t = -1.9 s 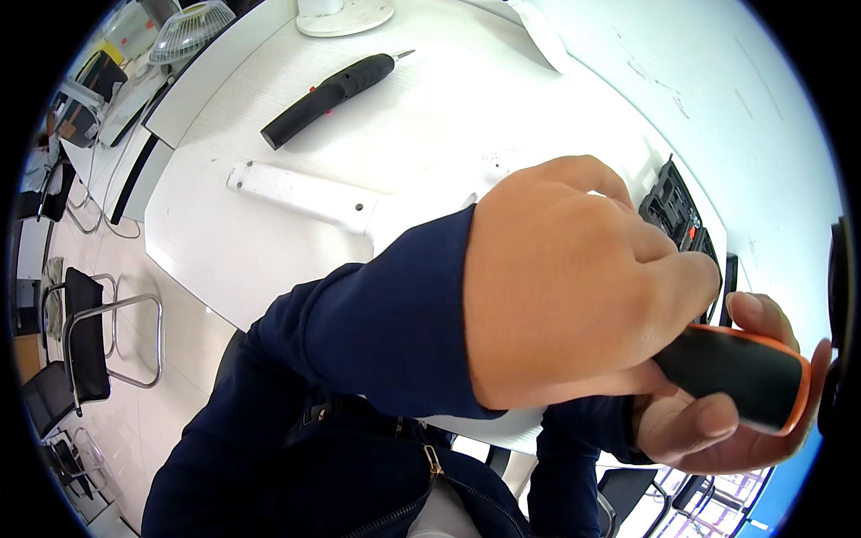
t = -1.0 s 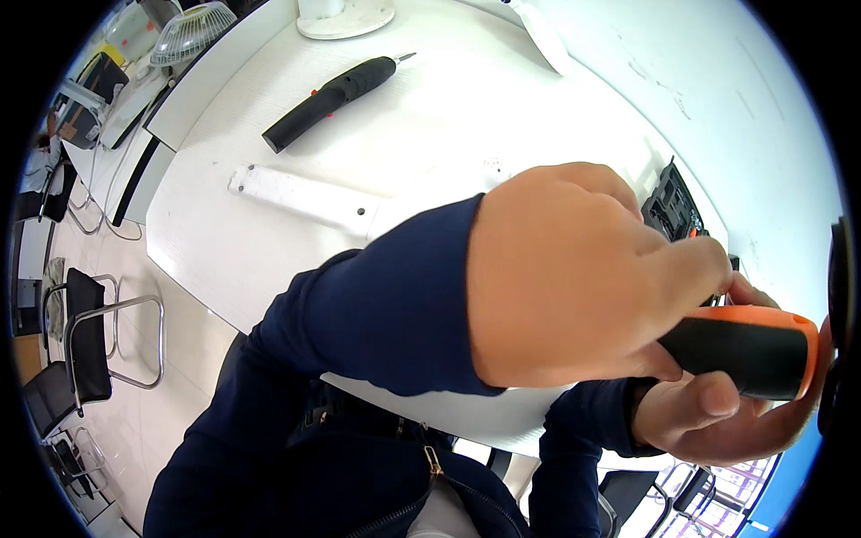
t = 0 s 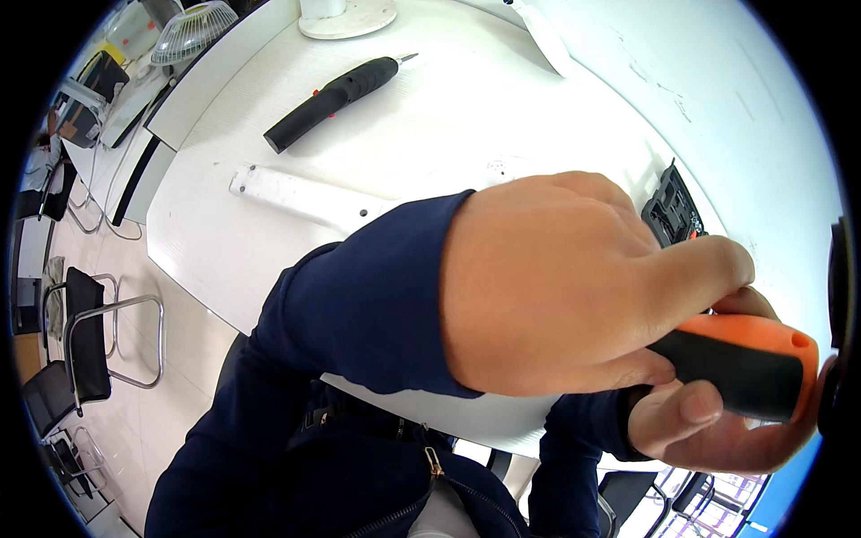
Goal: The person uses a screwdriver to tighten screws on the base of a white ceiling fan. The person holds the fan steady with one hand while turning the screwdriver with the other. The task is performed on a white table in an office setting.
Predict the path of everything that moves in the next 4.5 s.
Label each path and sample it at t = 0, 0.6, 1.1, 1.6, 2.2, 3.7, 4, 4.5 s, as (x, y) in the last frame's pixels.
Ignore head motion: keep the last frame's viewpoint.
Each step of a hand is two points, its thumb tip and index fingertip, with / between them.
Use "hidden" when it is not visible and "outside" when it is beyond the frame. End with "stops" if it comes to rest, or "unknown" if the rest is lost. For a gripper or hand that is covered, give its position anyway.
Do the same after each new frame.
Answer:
orange and black screwdriver: (706, 358) (732, 337) (730, 383) (712, 381) (712, 378) (724, 360) (724, 335) (710, 325)
left hand: (642, 370)/(716, 271) (667, 338)/(727, 256) (679, 391)/(732, 286) (664, 385)/(724, 308) (665, 377)/(729, 303) (657, 347)/(711, 274) (682, 342)/(724, 268) (663, 335)/(700, 278)

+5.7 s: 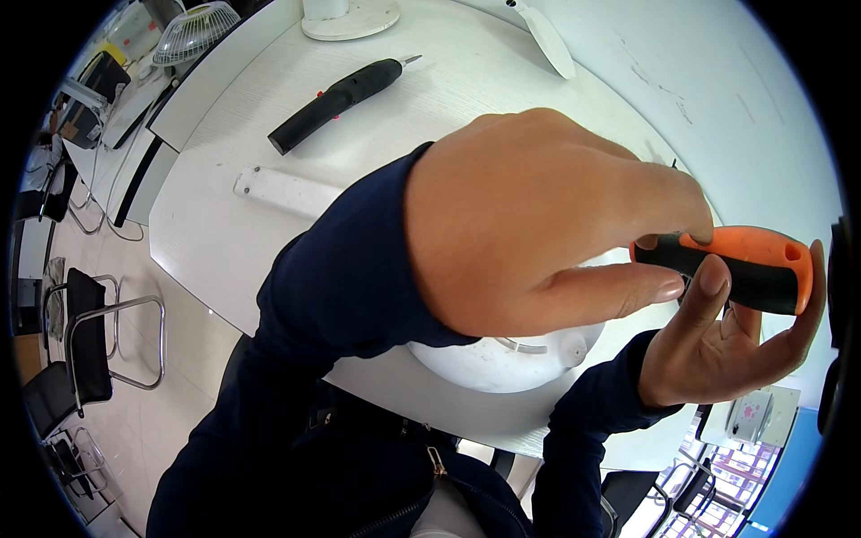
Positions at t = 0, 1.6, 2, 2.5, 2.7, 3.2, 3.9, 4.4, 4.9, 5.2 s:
orange and black screwdriver: (693, 257) (692, 245) (692, 245) (690, 245) (691, 245) (702, 243) (686, 230) (693, 241) (687, 252) (691, 251)
left hand: (650, 286)/(669, 235) (642, 274)/(661, 218) (640, 275)/(662, 219) (638, 274)/(662, 222) (640, 275)/(665, 223) (624, 266)/(654, 223) (635, 241)/(645, 207) (637, 258)/(645, 204) (622, 259)/(645, 206) (625, 267)/(644, 212)
right hand: (721, 254)/(813, 266) (714, 246)/(810, 253) (715, 250)/(812, 253) (716, 249)/(811, 244) (719, 250)/(816, 242) (726, 248)/(815, 252) (708, 244)/(807, 210) (672, 250)/(797, 206) (645, 251)/(775, 195) (637, 248)/(755, 183)

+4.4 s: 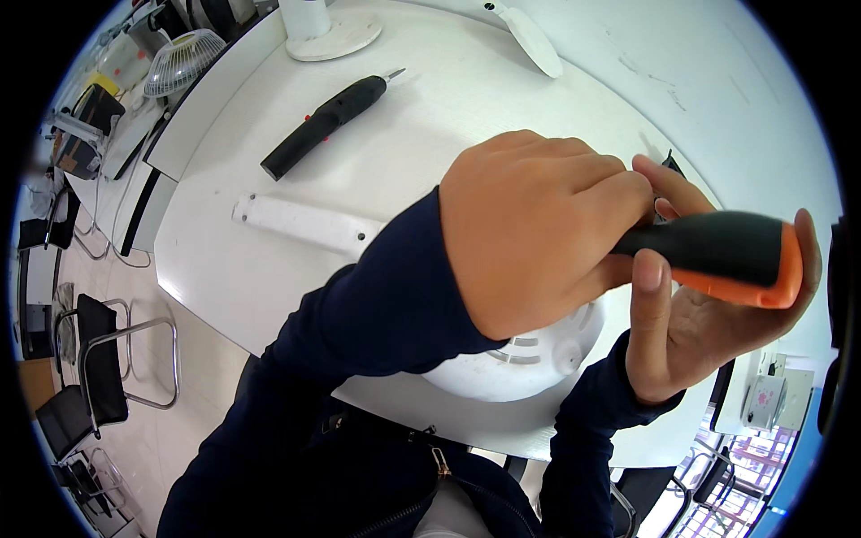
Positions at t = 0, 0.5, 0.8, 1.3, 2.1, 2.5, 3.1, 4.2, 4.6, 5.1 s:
orange and black screwdriver: (679, 247) (673, 259) (677, 257) (676, 243) (672, 248) (678, 243) (682, 265) (675, 224) (669, 212) (673, 214)
left hand: (622, 266)/(627, 210) (607, 268)/(629, 212) (610, 277)/(627, 218) (616, 268)/(624, 221) (617, 275)/(620, 218) (613, 267)/(607, 222) (593, 267)/(632, 218) (623, 253)/(665, 185) (617, 241)/(655, 179) (623, 246)/(665, 179)
right hand: (655, 261)/(793, 200) (627, 262)/(768, 189) (619, 259)/(745, 177) (633, 246)/(749, 177) (641, 286)/(752, 191) (664, 276)/(811, 210) (653, 263)/(786, 209) (661, 235)/(795, 209) (650, 239)/(793, 171) (647, 222)/(783, 178)

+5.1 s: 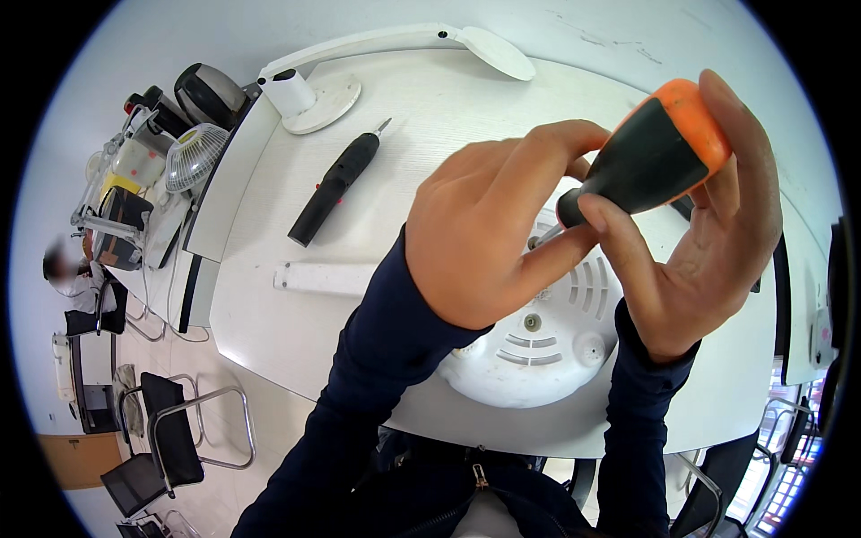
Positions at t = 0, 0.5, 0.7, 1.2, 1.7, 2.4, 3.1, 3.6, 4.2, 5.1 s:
orange and black screwdriver: (616, 178) (610, 173) (608, 171) (623, 167) (608, 171) (594, 176) (614, 179) (613, 184) (614, 193) (602, 177)
left hand: (589, 227)/(595, 148) (578, 230)/(590, 155) (576, 219)/(588, 130) (576, 219)/(603, 111) (574, 230)/(591, 163) (565, 237)/(574, 168) (574, 227)/(595, 125) (585, 241)/(607, 144) (589, 242)/(610, 144) (594, 233)/(597, 114)
right hand: (600, 196)/(708, 79) (582, 194)/(697, 56) (584, 193)/(683, 70) (595, 193)/(704, 80) (590, 210)/(679, 68) (563, 215)/(658, 72) (590, 211)/(705, 90) (596, 226)/(708, 92) (623, 223)/(713, 96) (608, 198)/(718, 100)

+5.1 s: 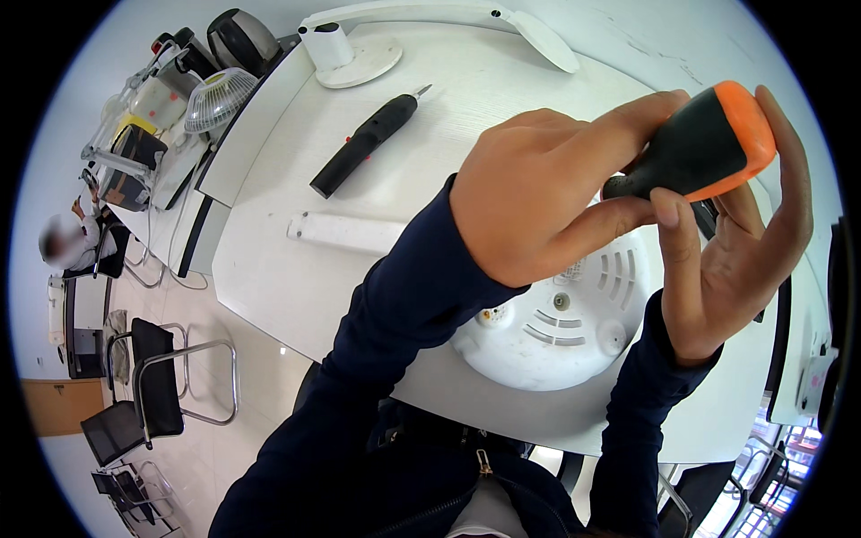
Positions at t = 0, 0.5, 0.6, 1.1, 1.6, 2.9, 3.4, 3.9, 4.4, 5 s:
orange and black screwdriver: (662, 164) (669, 180) (669, 177) (672, 178) (674, 190) (675, 176) (673, 152) (670, 145) (686, 178) (678, 172)
left hand: (643, 217)/(667, 107) (649, 225)/(670, 129) (648, 227)/(670, 131) (634, 218)/(662, 154) (640, 223)/(676, 152) (647, 219)/(674, 143) (640, 207)/(646, 132) (647, 200)/(657, 96) (654, 215)/(684, 123) (633, 213)/(680, 118)
right hand: (663, 186)/(768, 122) (670, 192)/(777, 117) (671, 190)/(772, 113) (647, 176)/(774, 137) (656, 205)/(779, 149) (673, 207)/(761, 112) (654, 162)/(752, 81) (652, 158)/(753, 89) (683, 177)/(760, 110) (679, 175)/(753, 105)

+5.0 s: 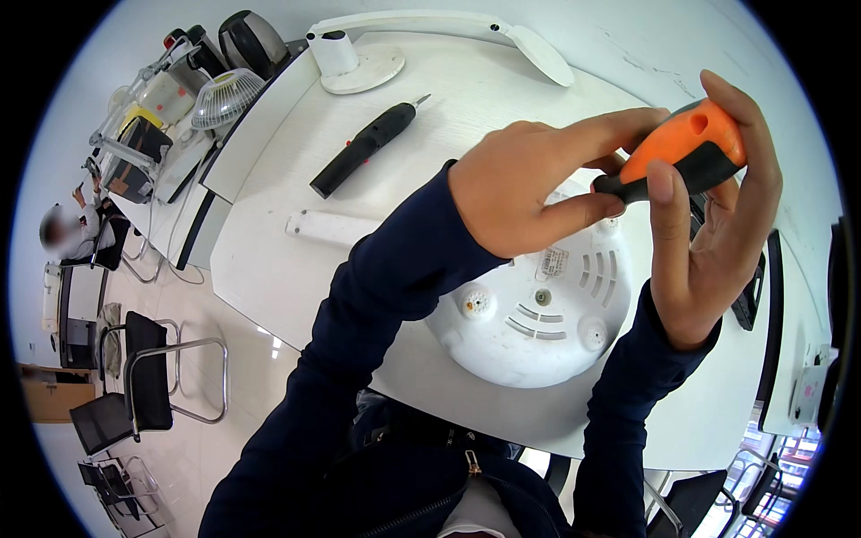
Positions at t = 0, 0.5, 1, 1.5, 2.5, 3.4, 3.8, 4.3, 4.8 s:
orange and black screwdriver: (648, 165) (662, 160) (648, 170) (663, 174) (639, 202) (646, 209) (643, 210) (647, 215) (651, 223)
left hand: (609, 208)/(651, 117) (625, 202)/(638, 135) (633, 215)/(640, 151) (651, 224)/(648, 150) (612, 275)/(626, 181) (622, 281)/(635, 191) (620, 280)/(629, 191) (625, 290)/(646, 188) (624, 275)/(657, 152)
right hand: (648, 168)/(718, 96) (632, 158)/(722, 97) (641, 184)/(730, 111) (656, 177)/(778, 127) (638, 227)/(745, 120) (665, 232)/(762, 132) (661, 238)/(758, 131) (665, 237)/(753, 124) (662, 249)/(751, 119)

